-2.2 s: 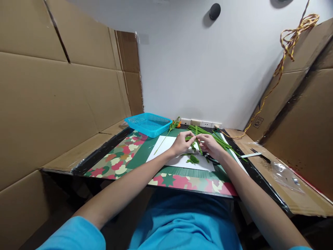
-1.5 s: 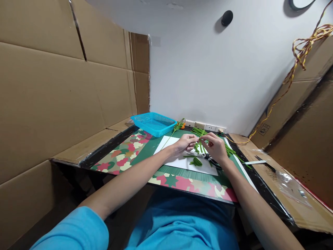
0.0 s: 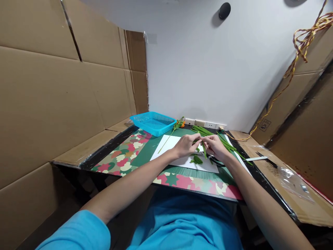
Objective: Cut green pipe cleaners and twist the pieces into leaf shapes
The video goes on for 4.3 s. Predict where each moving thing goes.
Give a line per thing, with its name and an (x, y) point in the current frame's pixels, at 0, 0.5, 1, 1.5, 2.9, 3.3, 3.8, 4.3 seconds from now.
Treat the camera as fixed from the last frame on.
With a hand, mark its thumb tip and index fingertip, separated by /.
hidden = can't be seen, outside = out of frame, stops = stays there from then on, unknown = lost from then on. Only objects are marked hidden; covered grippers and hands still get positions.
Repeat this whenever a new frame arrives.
left hand: (202, 141)/(202, 143) (200, 139)/(198, 144) (199, 137)/(197, 144) (202, 139)/(197, 147) (199, 134)/(194, 141) (202, 138)/(200, 140) stops
right hand: (201, 137)/(207, 146) (198, 137)/(202, 146) (198, 136)/(203, 145) (203, 133)/(203, 137) (202, 139)/(201, 142) (200, 137)/(200, 140) (200, 135)/(201, 142) (199, 137)/(201, 146)

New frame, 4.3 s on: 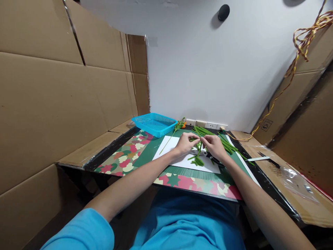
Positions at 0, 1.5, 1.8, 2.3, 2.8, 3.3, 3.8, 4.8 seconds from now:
left hand: (203, 139)/(201, 140) (206, 141)/(203, 147) (201, 135)/(199, 138) (198, 133)/(197, 137) (198, 136)/(197, 142) (197, 136)/(196, 141) (199, 137)/(196, 141) (199, 135)/(197, 145)
right hand: (200, 138)/(203, 147) (204, 134)/(206, 138) (205, 134)/(208, 138) (200, 140)/(201, 144) (199, 142)/(200, 146) (199, 141)/(199, 145) (198, 142)/(198, 146) (196, 143)/(199, 150)

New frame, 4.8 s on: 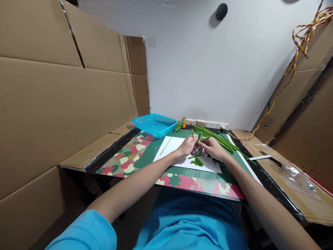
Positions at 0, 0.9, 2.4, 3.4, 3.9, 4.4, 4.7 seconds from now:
right hand: (197, 142)/(199, 150) (196, 144)/(201, 154) (197, 143)/(200, 153) (198, 141)/(196, 143) (199, 140)/(200, 139) (201, 137)/(204, 138) (201, 137)/(204, 138)

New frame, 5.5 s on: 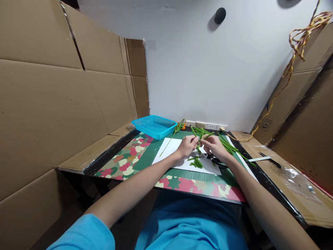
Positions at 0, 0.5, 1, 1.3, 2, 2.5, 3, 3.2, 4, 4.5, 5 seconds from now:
right hand: (200, 140)/(202, 145) (198, 143)/(202, 147) (197, 145)/(201, 150) (196, 148)/(201, 154) (196, 144)/(201, 152) (199, 140)/(200, 148) (199, 139)/(202, 151) (199, 139)/(202, 152) (200, 137)/(204, 147) (199, 139)/(202, 148) (199, 140)/(203, 148)

